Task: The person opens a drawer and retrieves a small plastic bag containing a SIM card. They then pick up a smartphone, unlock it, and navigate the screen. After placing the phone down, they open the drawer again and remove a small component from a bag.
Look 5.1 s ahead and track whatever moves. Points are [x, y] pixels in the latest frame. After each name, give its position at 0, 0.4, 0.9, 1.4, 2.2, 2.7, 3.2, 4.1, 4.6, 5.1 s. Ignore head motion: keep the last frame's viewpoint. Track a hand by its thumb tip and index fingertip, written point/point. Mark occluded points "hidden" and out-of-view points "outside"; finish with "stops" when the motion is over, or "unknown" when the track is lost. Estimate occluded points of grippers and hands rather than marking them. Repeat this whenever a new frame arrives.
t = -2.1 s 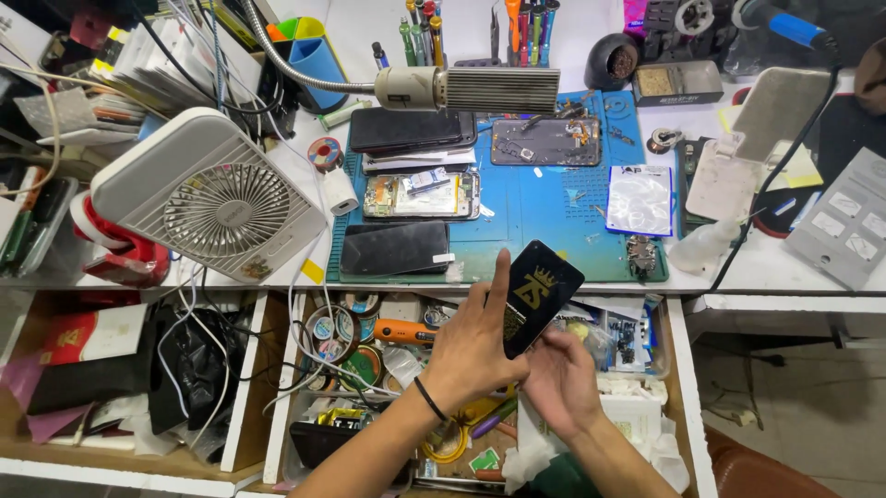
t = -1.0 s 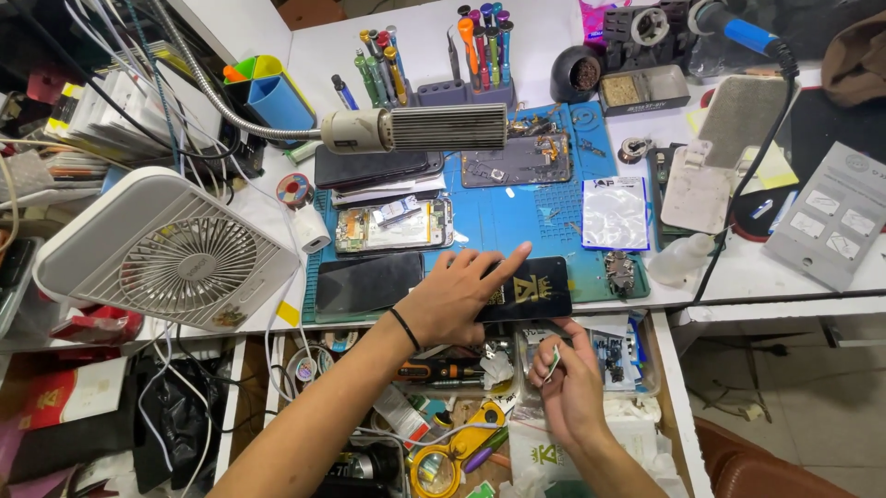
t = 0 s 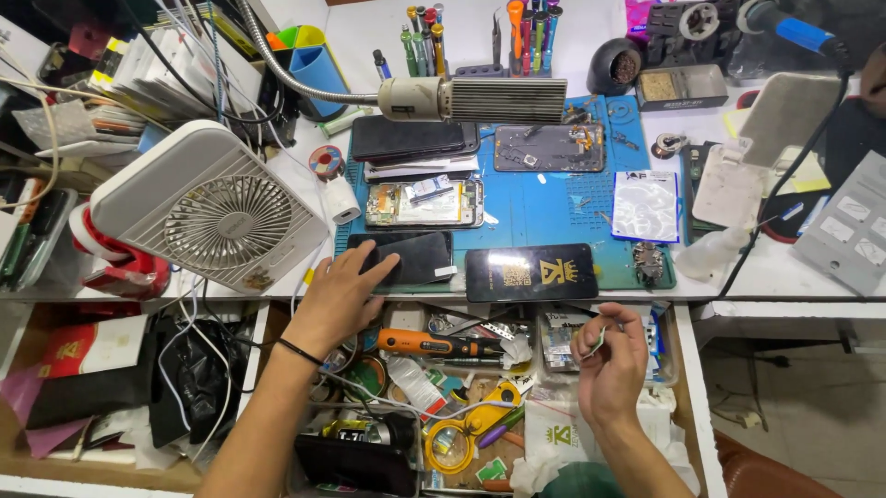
black smartphone with gold crown logo: [530, 273] [530, 273] [530, 273] [530, 273] [530, 273] [548, 281] [575, 319] [543, 343] [553, 335] [551, 339]
small green and pink sachet pair: [594, 343] [582, 344] [576, 349] [539, 351] [560, 353] [572, 340] hidden hidden hidden hidden
left hand: [376, 298]/[392, 258] [371, 300]/[382, 244] [403, 306]/[405, 232] [528, 338]/[530, 324] [516, 333]/[537, 231] [503, 314]/[545, 232] [590, 386]/[524, 283] [541, 285]/[513, 225] [531, 318]/[500, 234] [552, 293]/[548, 254]
right hand: [598, 333]/[602, 314] [585, 329]/[593, 313] [580, 331]/[588, 313] [543, 349]/[549, 322] [557, 344]/[558, 336] [578, 324]/[563, 310] [619, 322]/[562, 296] [589, 328]/[532, 318] [599, 323]/[537, 305] [600, 325]/[542, 307]

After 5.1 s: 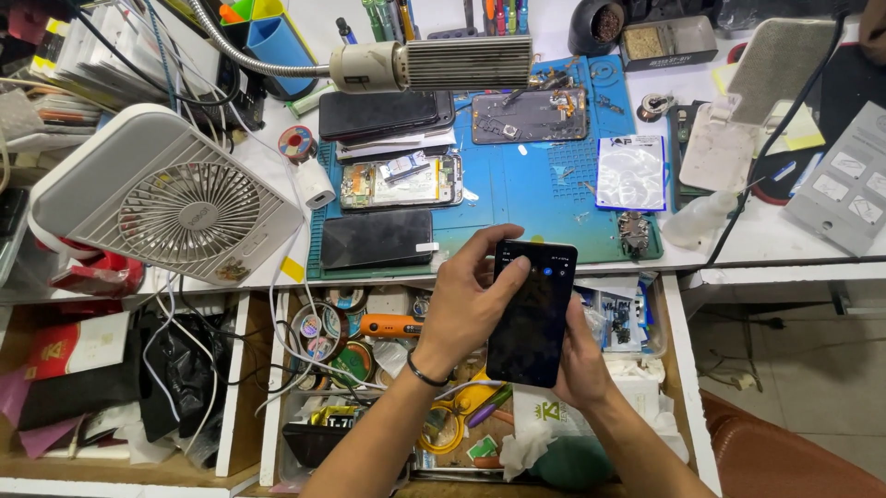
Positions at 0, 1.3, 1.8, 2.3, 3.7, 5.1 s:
black smartphone with gold crown logo: [532, 314] [564, 294] stops
left hand: [527, 267]/[523, 227] [536, 344]/[523, 281] [562, 358]/[528, 276] [564, 361]/[528, 276] [528, 353]/[526, 279] [533, 348]/[532, 284]
right hand: [583, 298]/[523, 282] [610, 293]/[554, 271] [619, 293]/[566, 269] [620, 293]/[573, 267] [617, 294]/[564, 266] [628, 297]/[563, 269]

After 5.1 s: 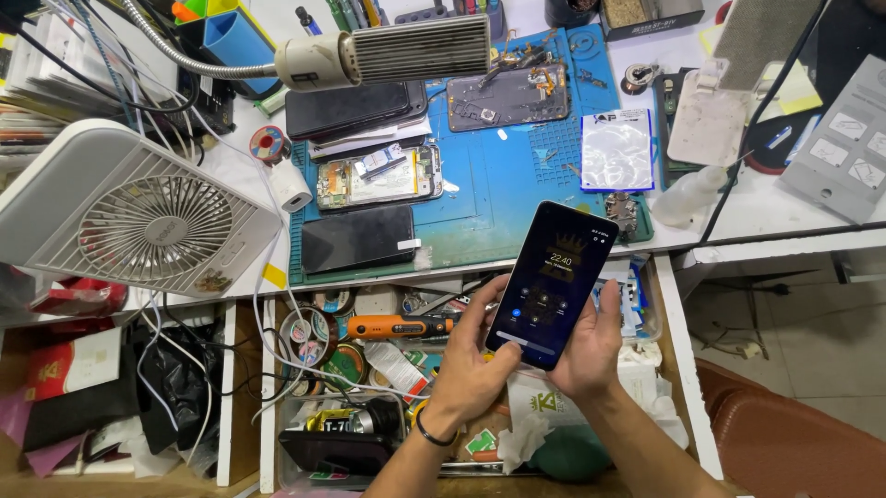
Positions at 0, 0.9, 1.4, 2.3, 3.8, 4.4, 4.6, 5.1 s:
black smartphone with gold crown logo: [551, 285] [558, 283] [559, 283] [560, 283] [558, 284] [531, 301] stops
left hand: [515, 345]/[512, 278] [540, 350]/[509, 272] [543, 354]/[511, 272] [541, 353]/[512, 271] [524, 365]/[513, 273] [497, 280]/[459, 221] [511, 322]/[468, 238] [486, 286]/[446, 225]
right hand: [614, 284]/[547, 258] [617, 283]/[548, 259] [617, 284]/[551, 260] [618, 284]/[552, 260] [618, 284]/[551, 257] [601, 283]/[520, 275] [597, 287]/[513, 275] [594, 290]/[511, 275]

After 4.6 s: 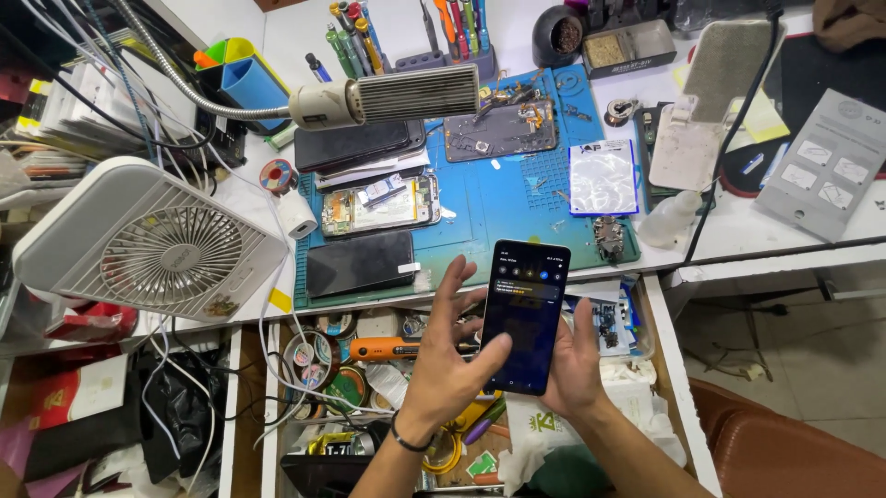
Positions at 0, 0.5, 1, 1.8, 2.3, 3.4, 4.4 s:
black smartphone with gold crown logo: [523, 317] [523, 317] [528, 312] [528, 325] [526, 318] [545, 306] [555, 294]
left hand: [504, 334]/[463, 257] [480, 301]/[442, 245] [494, 351]/[455, 277] [519, 367]/[488, 285] [506, 358]/[482, 283] [501, 318]/[508, 278] [523, 366]/[501, 293]
right hand: [586, 302]/[507, 292] [584, 304]/[505, 292] [594, 303]/[514, 288] [601, 312]/[513, 294] [580, 304]/[521, 291] [588, 297]/[537, 279] [601, 294]/[553, 269]

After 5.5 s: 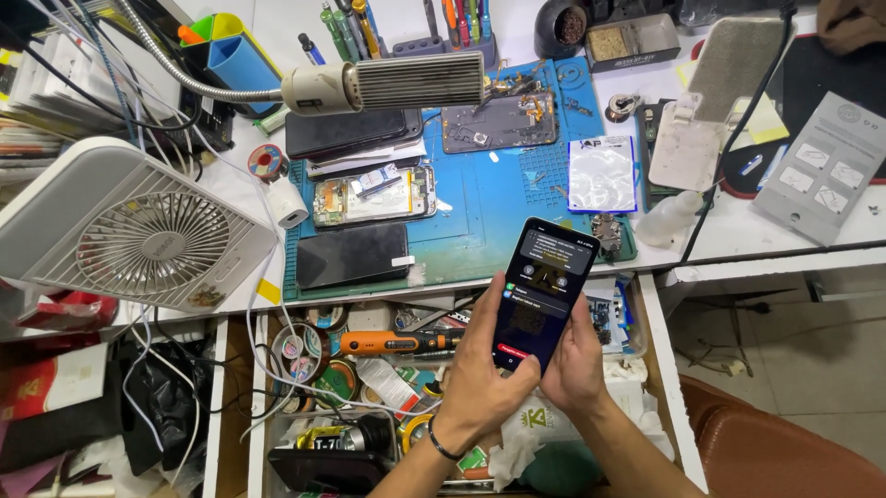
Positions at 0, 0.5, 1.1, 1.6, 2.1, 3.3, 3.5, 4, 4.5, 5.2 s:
black smartphone with gold crown logo: [541, 297] [547, 298] [539, 301] [540, 300] [540, 301] [532, 302] [522, 298] [498, 252] [495, 242] [489, 246]
small green and pink sachet pair: hidden hidden hidden hidden hidden hidden hidden [506, 358] [497, 361] [474, 335]
left hand: [532, 354]/[499, 271] [532, 354]/[504, 269] [532, 360]/[497, 272] [523, 363]/[499, 275] [519, 367]/[499, 276] [515, 357]/[496, 278] [539, 353]/[489, 270] [478, 291]/[494, 221] [482, 285]/[493, 197] [458, 322]/[462, 321]
right hand: [582, 295]/[532, 274] [591, 298]/[546, 273] [591, 299]/[532, 276] [593, 296]/[532, 275] [585, 296]/[538, 273] [575, 295]/[526, 275] [555, 306]/[504, 282] [494, 329]/[475, 323] [482, 344]/[464, 343] [482, 340]/[479, 341]

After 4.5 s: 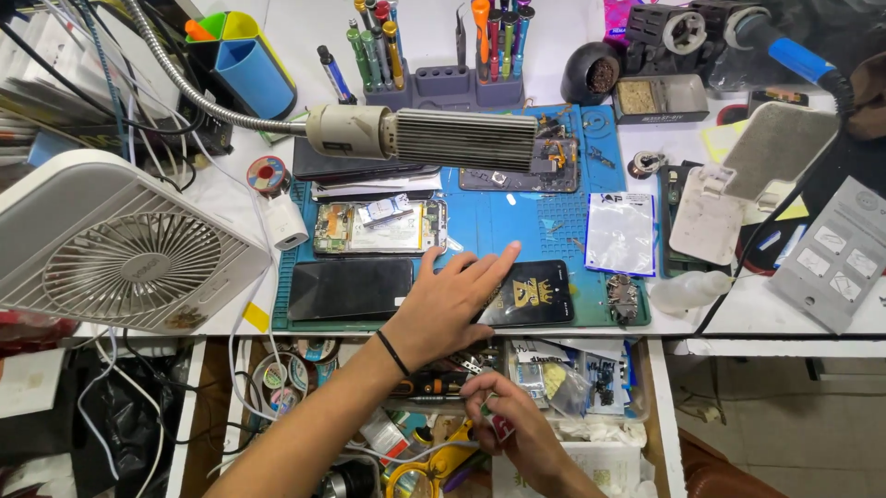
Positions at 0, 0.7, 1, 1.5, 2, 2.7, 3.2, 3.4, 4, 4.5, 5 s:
small green and pink sachet pair: [498, 421] [481, 397] [488, 411] [499, 422] [507, 409] [515, 387] [502, 408] [504, 426] [506, 433] [517, 400] [513, 401]
left hand: [489, 335]/[515, 250] [470, 387]/[474, 385] [496, 420]/[486, 426] [510, 433]/[481, 445] [519, 416]/[496, 428] [510, 397]/[510, 356] [505, 421]/[480, 428] [510, 433]/[480, 439] [512, 443]/[484, 451] [513, 389]/[509, 409] [505, 389]/[502, 397]
right hand: [484, 400]/[464, 395] [487, 399]/[482, 397] [504, 403]/[500, 428] [507, 403]/[514, 436] [528, 388]/[527, 420] [528, 385]/[514, 404] [508, 401]/[517, 429] [507, 407]/[504, 434] [506, 410]/[513, 442] [539, 380]/[520, 402] [537, 384]/[523, 402]

